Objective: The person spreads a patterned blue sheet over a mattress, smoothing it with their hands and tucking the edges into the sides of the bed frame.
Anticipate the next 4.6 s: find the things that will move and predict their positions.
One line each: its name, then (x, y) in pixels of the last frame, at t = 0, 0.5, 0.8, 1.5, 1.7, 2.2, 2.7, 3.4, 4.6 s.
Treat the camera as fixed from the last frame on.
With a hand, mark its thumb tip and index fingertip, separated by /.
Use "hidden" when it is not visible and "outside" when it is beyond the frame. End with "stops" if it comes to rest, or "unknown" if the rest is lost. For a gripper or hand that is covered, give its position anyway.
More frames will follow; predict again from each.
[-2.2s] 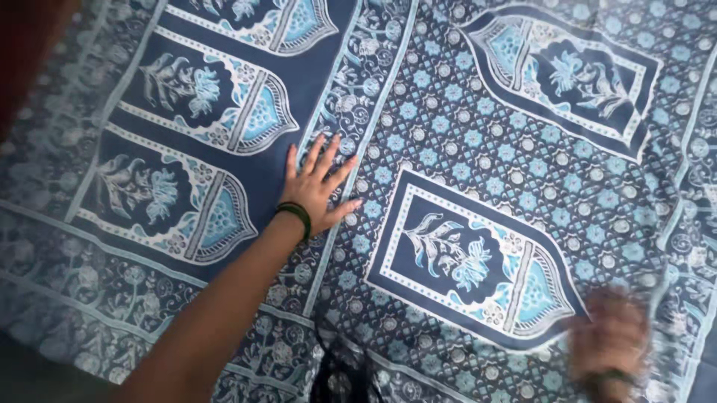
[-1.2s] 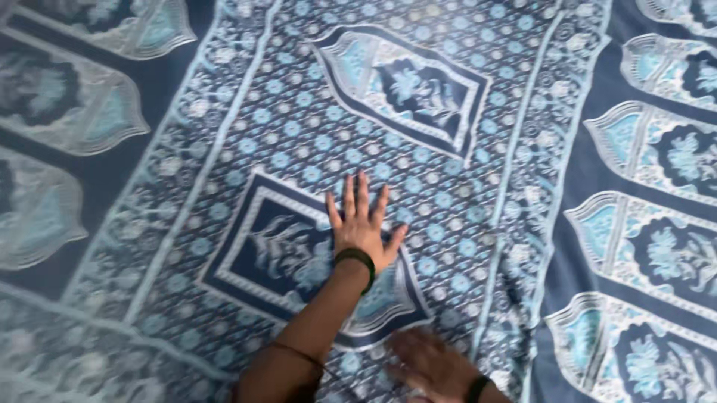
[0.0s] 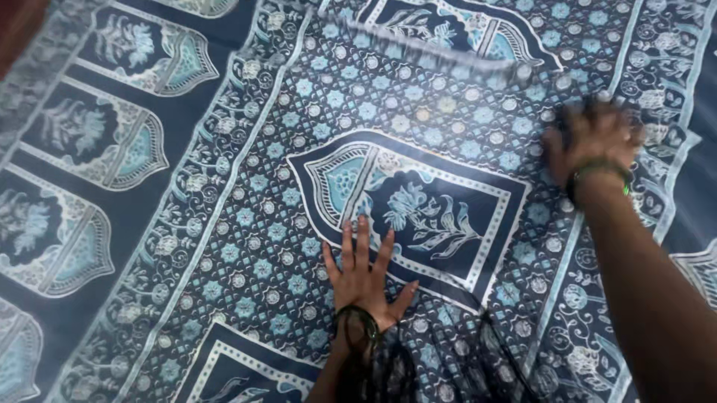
blue patterned bedsheet: (364, 190) (355, 196) (420, 267) (463, 395) outside outside outside outside outside
left hand: (416, 279)/(390, 230) (406, 281)/(384, 229) (413, 269)/(388, 221) outside outside outside outside outside outside
right hand: (548, 119)/(576, 114) (487, 131)/(518, 102) (584, 349)/(611, 315) outside outside outside outside outside outside

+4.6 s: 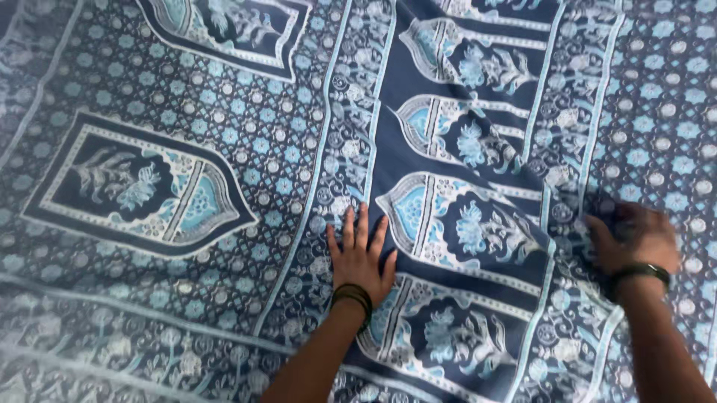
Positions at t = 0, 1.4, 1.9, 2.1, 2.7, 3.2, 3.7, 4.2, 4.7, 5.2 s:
blue patterned bedsheet: (358, 185) (434, 179) (447, 200) (457, 211) (440, 277) (452, 274) (453, 276) (509, 321) (486, 285) (511, 222)
left hand: (393, 253)/(382, 216) (522, 205)/(495, 166) (518, 205)/(492, 167) (520, 205)/(494, 165) (511, 330)/(483, 273) outside outside outside (550, 328)/(502, 297) (605, 247)/(550, 221)
right hand: (589, 223)/(624, 221) (694, 155)/(710, 144) (643, 189)/(664, 173) (575, 272)/(571, 232) (601, 397)/(581, 352) outside outside outside outside (684, 231)/(667, 204)

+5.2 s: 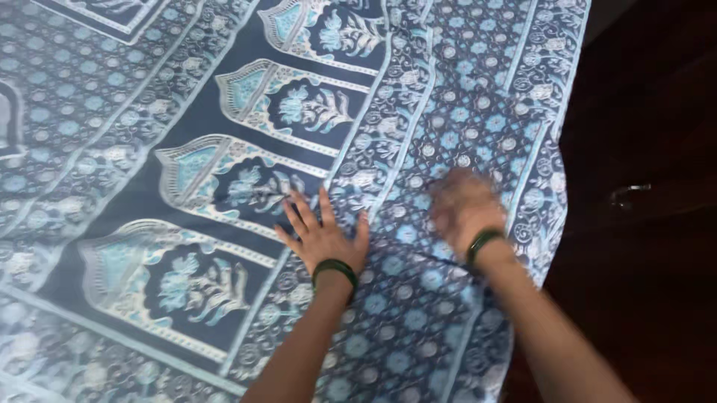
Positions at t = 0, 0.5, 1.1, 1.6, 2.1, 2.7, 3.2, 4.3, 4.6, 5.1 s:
blue patterned bedsheet: (280, 185) (327, 170) (325, 182) (318, 173) (312, 150) (339, 110) (373, 85) (382, 17) (376, 7) (382, 4)
left hand: (362, 216)/(316, 187) (346, 194)/(313, 171) (350, 193)/(307, 168) (350, 194)/(317, 171) (351, 196)/(316, 174) (383, 89)/(333, 82) (385, 54)/(338, 49) (381, 73)/(338, 63) (491, 52)/(461, 46) outside
right hand: (443, 211)/(435, 187) (518, 90)/(531, 88) (479, 86)/(502, 49) (388, 189)/(367, 166) (380, 202)/(368, 162) (481, 10)/outside outside outside (386, 82)/(360, 71) outside

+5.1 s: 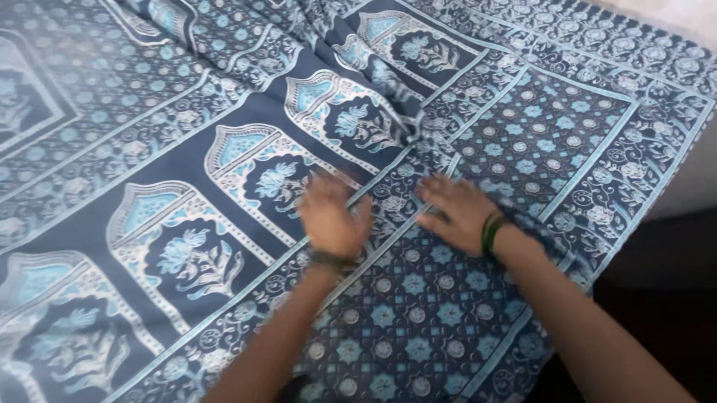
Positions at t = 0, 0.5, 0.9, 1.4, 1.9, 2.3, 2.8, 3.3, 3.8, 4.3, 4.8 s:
blue patterned bedsheet: (325, 185) (342, 178) (351, 157) (362, 152) (369, 136) (367, 133) (348, 117) (339, 118) (346, 86) (316, 84) (314, 85)
left hand: (373, 206)/(348, 182) (361, 192)/(330, 160) (350, 199)/(322, 164) (397, 165)/(365, 147) (401, 163)/(375, 142) (402, 167)/(376, 146) (411, 157)/(379, 131) (408, 147)/(377, 117) (391, 87)/(357, 77) (403, 66)/(369, 56) (407, 64)/(373, 54)
right hand: (446, 203)/(456, 184) (542, 169)/(559, 169) (616, 130)/(639, 130) (585, 177)/(602, 179) (664, 111)/(682, 107) (543, 113)/(557, 109) (566, 62)/(569, 59) (555, 73)/(564, 76) (539, 35)/(550, 30) outside outside

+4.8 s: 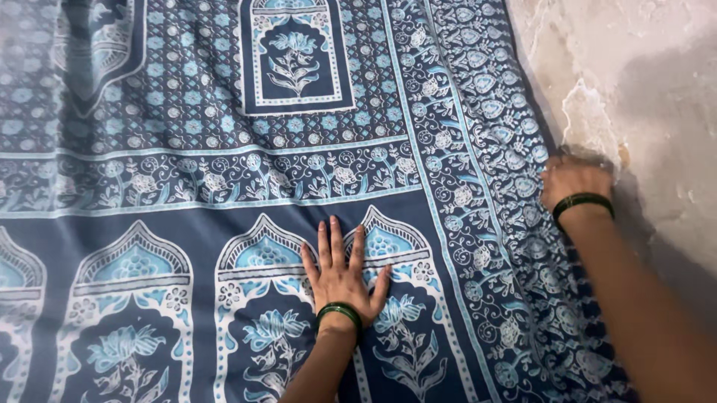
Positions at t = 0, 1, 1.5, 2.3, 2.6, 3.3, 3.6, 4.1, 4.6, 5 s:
blue patterned bedsheet: (280, 201) (330, 244) (316, 236) (305, 237) (311, 229) (301, 239) (300, 249) (311, 263) (338, 299) (315, 279)
left hand: (385, 266)/(354, 224) (499, 231)/(476, 191) (497, 221)/(483, 182) (324, 136)/(279, 102) (330, 132)/(298, 97) (371, 210)/(343, 159) (489, 344)/(475, 269) outside/(503, 325) outside outside
right hand: (544, 175)/(554, 171) (468, 163)/(482, 151) (378, 131)/(385, 112) (439, 116)/(472, 104) (338, 140)/(346, 114) (535, 238)/(532, 228) (558, 393)/(538, 395) outside outside outside

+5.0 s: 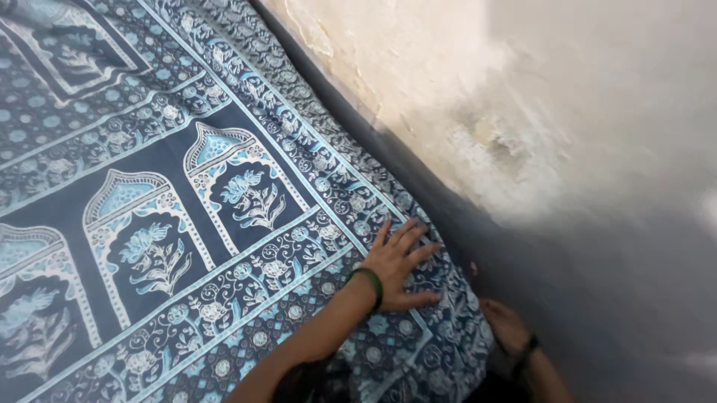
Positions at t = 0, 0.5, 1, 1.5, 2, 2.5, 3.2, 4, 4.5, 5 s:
blue patterned bedsheet: (213, 218) (184, 215) (125, 246) (132, 244) (138, 235) (137, 219) (138, 264) (116, 253) (152, 223) (104, 241)
left hand: (436, 299)/(435, 243) (431, 346)/(423, 304) (394, 344)/(408, 323) (413, 308)/(408, 273) (442, 329)/(456, 298) (396, 291)/(380, 260) (225, 321)/(216, 321) outside/(285, 398) outside outside
right hand: (481, 299)/(467, 300) (516, 276)/(525, 273) (480, 286)/(488, 265) (473, 320)/(479, 309) (480, 351)/(483, 342) (435, 285)/(436, 248) (441, 280)/(440, 242) (384, 345)/(398, 311) (511, 276)/(522, 284) (492, 314)/(508, 318)

